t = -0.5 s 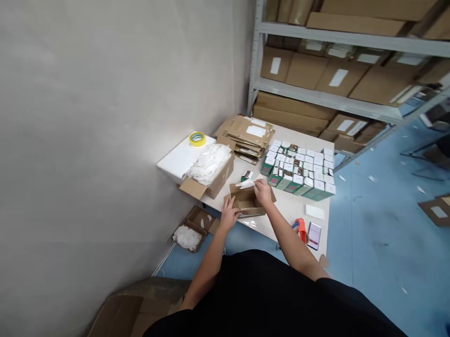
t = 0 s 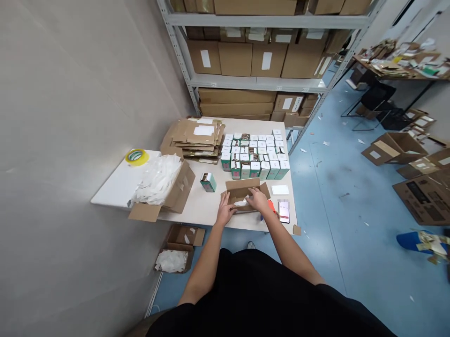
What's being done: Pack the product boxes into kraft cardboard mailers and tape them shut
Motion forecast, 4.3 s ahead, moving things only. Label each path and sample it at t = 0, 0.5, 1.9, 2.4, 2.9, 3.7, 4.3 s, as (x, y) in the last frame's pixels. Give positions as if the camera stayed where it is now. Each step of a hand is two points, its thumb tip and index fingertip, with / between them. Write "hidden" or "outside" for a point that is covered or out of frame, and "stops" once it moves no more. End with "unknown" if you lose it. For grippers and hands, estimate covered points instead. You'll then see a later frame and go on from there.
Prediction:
small kraft cardboard mailer box: (243, 197) (234, 197) stops
green and white product box: (208, 183) (208, 183) (199, 182) (213, 183) (238, 198) (236, 200) (234, 198)
white padding strip: (241, 202) (227, 195) (218, 196) (218, 196) hidden hidden hidden
left hand: (235, 209)/(236, 207) (228, 210)/(230, 204) (194, 179)/(191, 173) (199, 180)/(195, 174) (224, 191)/(217, 182) (227, 211)/(228, 198) (227, 211)/(228, 206)
right hand: (247, 198)/(246, 189) (238, 191)/(238, 180) unknown

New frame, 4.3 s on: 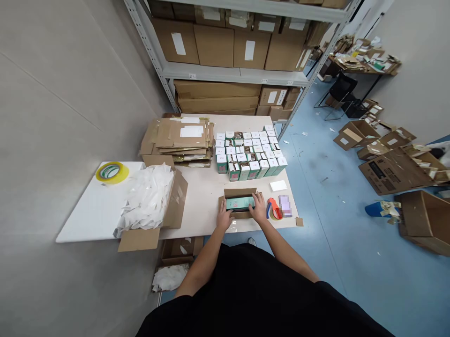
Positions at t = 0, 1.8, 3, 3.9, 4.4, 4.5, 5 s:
small kraft cardboard mailer box: (240, 204) (188, 239) (235, 203) (235, 207) (234, 208) (234, 209) (233, 205)
white padding strip: hidden hidden (237, 195) (236, 209) (236, 209) (236, 209) hidden
left hand: (234, 216)/(233, 212) (189, 258)/(192, 255) (228, 215)/(230, 214) (226, 227)/(226, 210) (221, 226)/(224, 211) (222, 225)/(224, 211) (222, 210)/(215, 197)

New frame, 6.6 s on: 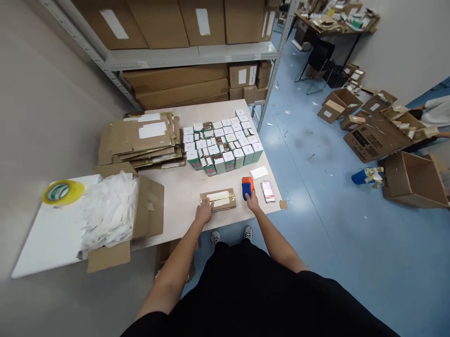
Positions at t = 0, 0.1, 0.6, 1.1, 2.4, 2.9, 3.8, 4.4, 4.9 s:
small kraft cardboard mailer box: (218, 200) (218, 200) (214, 204) (214, 204) (214, 204) (214, 204) (225, 199) (211, 202) (192, 210)
orange and blue tape dispenser: (247, 187) (238, 186) (222, 198) (221, 201) (219, 199) (220, 198) (252, 193) (229, 196) (194, 201)
left hand: (208, 213)/(214, 202) (209, 213)/(215, 203) (208, 195)/(211, 192) (218, 191)/(217, 193) (197, 203)/(198, 205) (203, 203)/(202, 204) (213, 199)/(211, 198) (197, 202)/(199, 201) (188, 198)/(193, 197)
right hand: (245, 194)/(247, 191) (236, 193)/(237, 191) (223, 207)/(223, 202) (222, 209)/(222, 205) (220, 201)/(225, 198) (222, 199)/(227, 197) (251, 193)/(258, 191) (231, 192)/(238, 192) (195, 199)/(205, 195)

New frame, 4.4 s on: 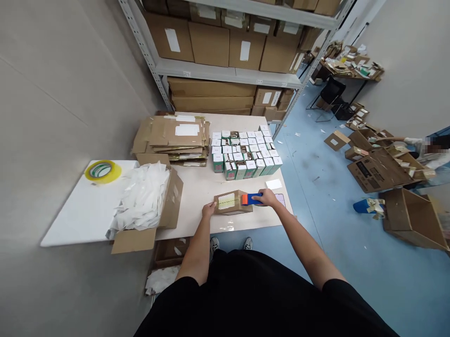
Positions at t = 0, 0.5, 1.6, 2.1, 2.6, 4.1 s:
small kraft cardboard mailer box: (233, 202) (218, 206) (242, 204) (225, 205) (226, 205) (239, 202)
orange and blue tape dispenser: (251, 199) (220, 198) (268, 202) (229, 201) (225, 204) (264, 202)
left hand: (216, 201)/(216, 201) (212, 195)/(214, 196) (232, 199)/(233, 202) (209, 196)/(210, 197) (218, 201)/(218, 199) (223, 200)/(219, 199)
right hand: (253, 196)/(259, 198) (220, 196)/(228, 195) (269, 201)/(275, 201) (230, 199)/(237, 198) (224, 202)/(233, 200) (264, 200)/(271, 201)

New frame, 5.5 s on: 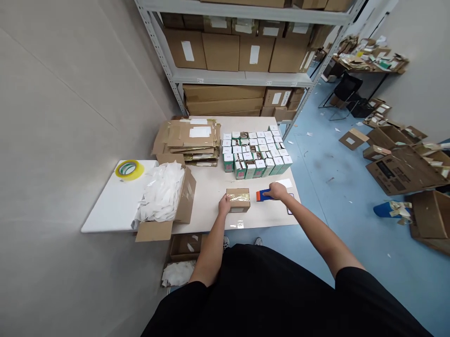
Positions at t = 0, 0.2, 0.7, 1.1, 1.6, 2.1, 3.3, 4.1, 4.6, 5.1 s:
orange and blue tape dispenser: (264, 195) (265, 196) (258, 200) (270, 203) stops
white label sheet: (285, 183) (285, 183) (285, 183) (285, 183) (285, 183) (285, 183) (283, 182) (279, 182) (270, 180) (271, 181)
left hand: (229, 195)/(231, 195) (229, 195)/(230, 194) (228, 195)/(230, 195) (228, 195)/(229, 195) (230, 195)/(231, 194) (237, 208)/(233, 194) (274, 182)/(271, 177) (275, 181)/(275, 184) (267, 176)/(267, 178) (268, 177)/(263, 183)
right hand: (262, 195)/(269, 193) (266, 195)/(272, 193) (259, 200)/(263, 199) (273, 210)/(271, 206) (241, 199)/(245, 195) (246, 205)/(249, 199) (288, 185)/(287, 179) (285, 188)/(283, 181) (278, 182)/(274, 181) (278, 179)/(278, 181)

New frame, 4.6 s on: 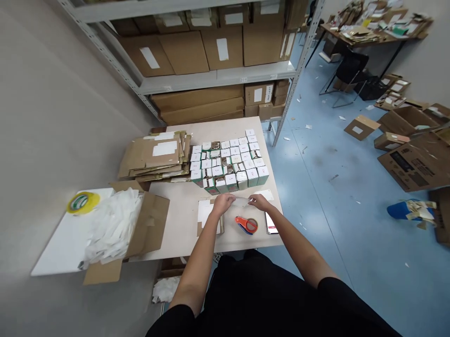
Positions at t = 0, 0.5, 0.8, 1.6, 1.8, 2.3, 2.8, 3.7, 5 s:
white label sheet: (240, 200) (239, 204) (226, 204) (183, 222) (174, 219) (172, 219) (174, 219) (177, 235) (187, 231)
left hand: (234, 199)/(236, 200) (233, 202)/(227, 209) (222, 201)/(213, 209) (184, 232)/(188, 229) (172, 228)/(177, 226) (172, 228)/(175, 225) (172, 229)/(176, 226) (183, 236)/(189, 228) (193, 232)/(197, 226)
right hand: (250, 203)/(247, 201) (248, 201)/(249, 202) (254, 199)/(254, 199) (187, 223)/(192, 221) (185, 227)/(190, 223) (184, 233)/(189, 232) (186, 232)/(191, 231) (180, 235)/(186, 233) (191, 229)/(195, 229)

